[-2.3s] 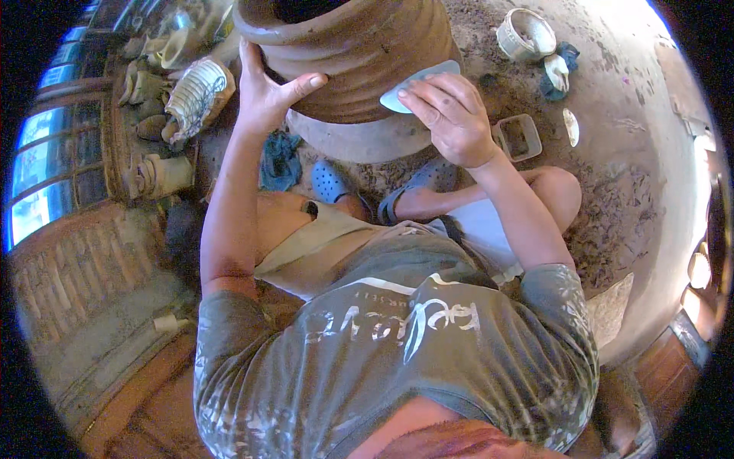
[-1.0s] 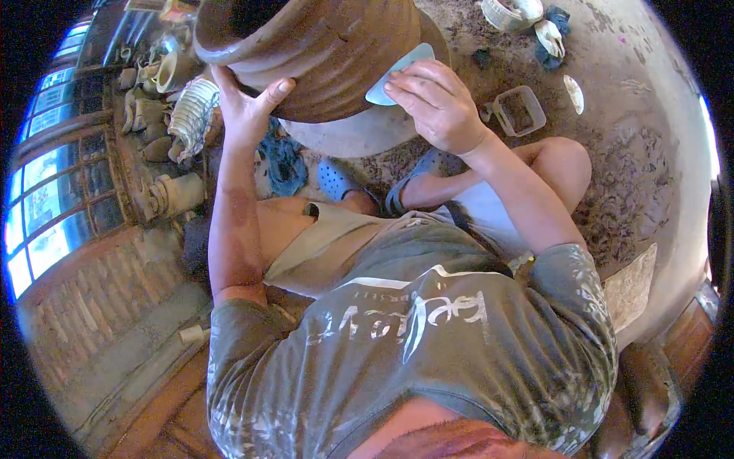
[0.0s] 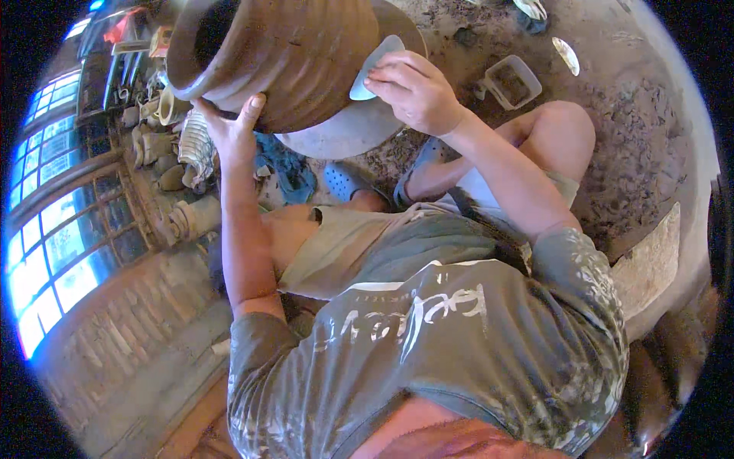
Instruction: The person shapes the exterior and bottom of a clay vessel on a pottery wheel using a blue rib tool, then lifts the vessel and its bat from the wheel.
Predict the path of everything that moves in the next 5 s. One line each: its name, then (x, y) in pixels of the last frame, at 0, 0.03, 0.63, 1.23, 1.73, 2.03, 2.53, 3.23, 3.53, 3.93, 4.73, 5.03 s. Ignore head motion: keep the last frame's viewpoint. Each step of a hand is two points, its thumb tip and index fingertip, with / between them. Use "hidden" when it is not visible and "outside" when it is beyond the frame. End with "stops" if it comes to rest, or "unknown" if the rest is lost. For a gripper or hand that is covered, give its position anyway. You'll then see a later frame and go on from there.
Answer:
ribbed clay vessel: (278, 60) (276, 60) (275, 55) (276, 49) (276, 52) (275, 47) (274, 52) (275, 50) (270, 48) (270, 47) (269, 56) (265, 54)
blue rib tool: (374, 68) (374, 68) (398, 81) (361, 153) (373, 130) (371, 179) (421, 81) (300, 78) (283, 54) (280, 67) (301, 44) (278, 39)
left hand: (260, 92)/(194, 80) (260, 92)/(193, 82) (260, 88)/(191, 85) (269, 89)/(194, 83) (277, 87)/(202, 79) (255, 96)/(193, 81) (299, 100)/(214, 98) (280, 113)/(210, 72) (305, 104)/(212, 87) (310, 94)/(212, 90) (274, 98)/(208, 71) (284, 95)/(210, 70)
right hand: (387, 94)/(365, 83) (387, 94)/(365, 83) (395, 79)/(382, 40) (370, 152)/(347, 111) (367, 127)/(357, 61) (371, 173)/(348, 150) (421, 71)/(412, 56) (332, 76)/(297, 75) (309, 73)/(272, 74) (313, 57)/(274, 61) (302, 25)/(305, 23) (284, 21)/(273, 27)

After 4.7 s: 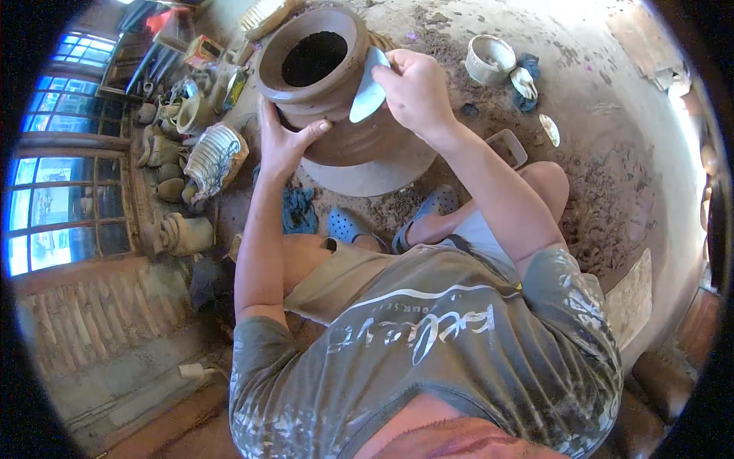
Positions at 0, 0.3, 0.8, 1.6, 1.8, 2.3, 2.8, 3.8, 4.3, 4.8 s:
blue rib tool: (368, 87) (357, 77) (376, 87) (404, 47) (439, 69) (362, 86) (361, 105) (373, 124) stops
right hand: (376, 73)/(374, 71) (367, 64)/(356, 66) (382, 71)/(381, 71) (419, 31)/(406, 26) (440, 56)/(434, 44) (378, 106)/(349, 98) (385, 116)/(361, 107) (394, 130)/(373, 119) stops

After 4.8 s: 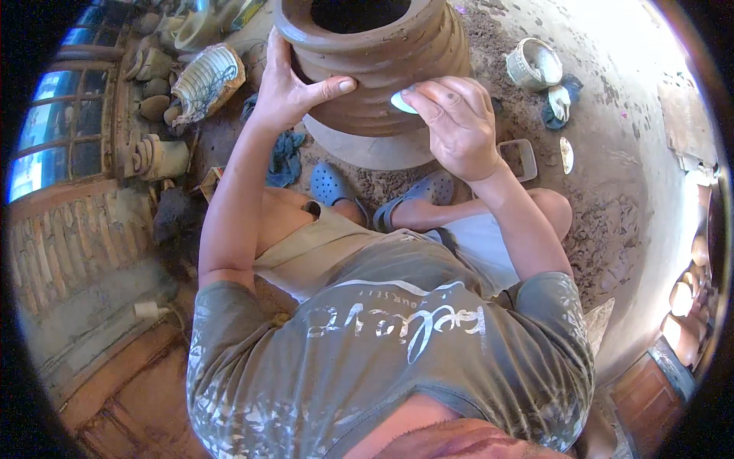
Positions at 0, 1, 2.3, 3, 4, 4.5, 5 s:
blue rib tool: (405, 101) (429, 148) (423, 111) (430, 112) (429, 117) (438, 118) (438, 136)
left hand: (357, 88)/(304, 17) (352, 86)/(303, 21) (368, 112)/(280, 41) (359, 111)/(289, 29) stops
right hand: (425, 116)/(408, 96) (446, 151)/(435, 139) (430, 138)/(417, 119) (439, 136)/(427, 118) (435, 140)/(425, 123) (443, 142)/(434, 126) (447, 146)/(440, 136)

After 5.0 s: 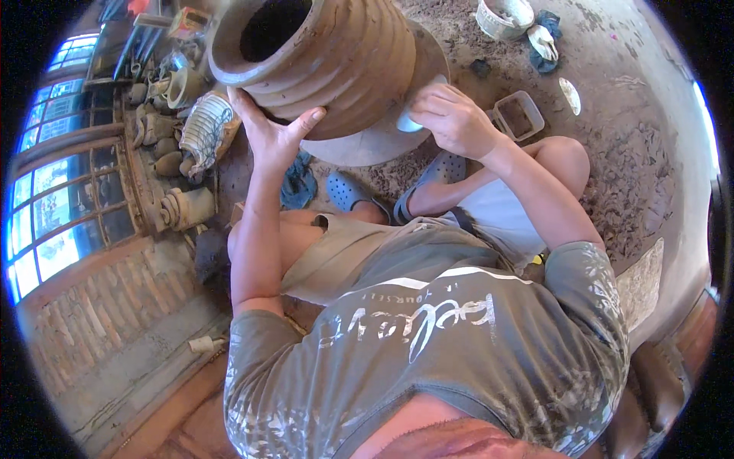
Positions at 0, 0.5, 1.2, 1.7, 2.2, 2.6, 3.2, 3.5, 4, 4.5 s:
ribbed clay vessel: (315, 63) (318, 65) (316, 55) (315, 54) (314, 53) (315, 53) (314, 52) (316, 58) (317, 61) (330, 50)
blue rib tool: (413, 115) (396, 141) (422, 109) (404, 102) (403, 101) (439, 114) (378, 206) (422, 132) (449, 147) (467, 167)
left hand: (328, 114)/(241, 73) (344, 107)/(238, 80) (314, 105)/(235, 76) (319, 105)/(243, 74) (320, 105)/(243, 71) (315, 105)/(244, 70) (318, 105)/(244, 70) (322, 103)/(247, 69) (302, 109)/(241, 66) (235, 68)/(269, 55)
right hand: (425, 121)/(414, 114) (394, 136)/(405, 71) (427, 102)/(420, 96) (410, 94)/(411, 91) (405, 89)/(405, 83) (432, 99)/(432, 75) (380, 191)/(361, 157) (418, 124)/(413, 62) (445, 138)/(437, 112) (451, 30)/(450, 26)

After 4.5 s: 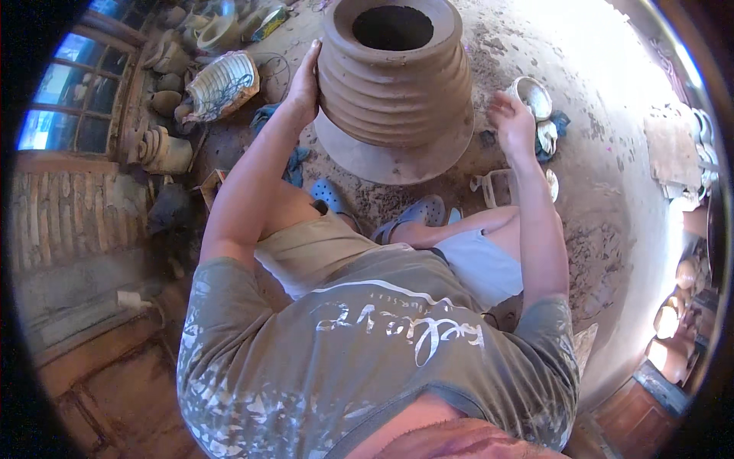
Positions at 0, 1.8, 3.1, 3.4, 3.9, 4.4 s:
ribbed clay vessel: (393, 71) (415, 57) (426, 54) (417, 59) (399, 61) (394, 66)
left hand: (312, 40)/(338, 47) (331, 29)/(364, 25) (334, 31)/(365, 26) (331, 36)/(360, 30) (312, 51)/(339, 38) (300, 76)/(309, 71)
right hand: (491, 102)/(488, 98) (483, 52)/(490, 38) (491, 65)/(492, 51) (475, 69)/(479, 52) (504, 104)/(497, 88) (493, 127)/(485, 112)

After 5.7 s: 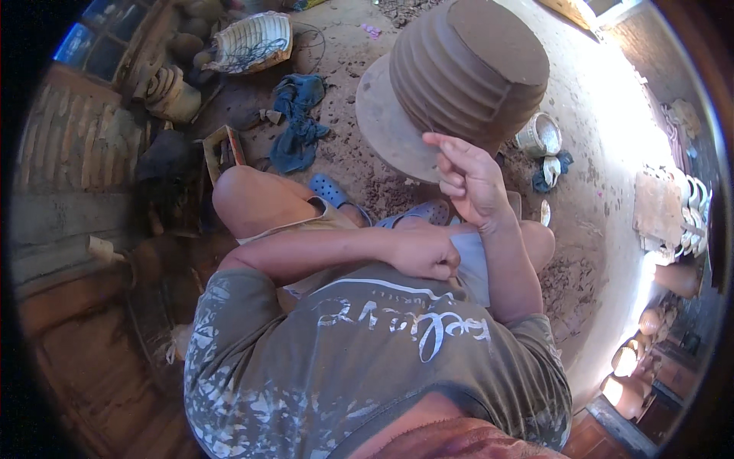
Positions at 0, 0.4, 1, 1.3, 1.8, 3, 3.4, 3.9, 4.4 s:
thin dark string: hidden hidden hidden hidden (379, 125) (189, 182) (185, 182) (328, 184) hidden
left hand: (451, 266)/(442, 266) (391, 91)/(407, 93) (407, 160)/(411, 169) (392, 96)/(404, 108) (378, 124)/(383, 110) (48, 216)/(55, 217) (79, 195)/(78, 194) (334, 188)/(338, 197) outside
right hand: (454, 142)/(433, 141) (414, 197)/(407, 196) (412, 115)/(395, 115) (396, 176)/(384, 174) (397, 163)/(380, 160) (343, 175)/(337, 173) (366, 104)/(351, 116) (329, 200)/(335, 203) (436, 233)/(437, 220)

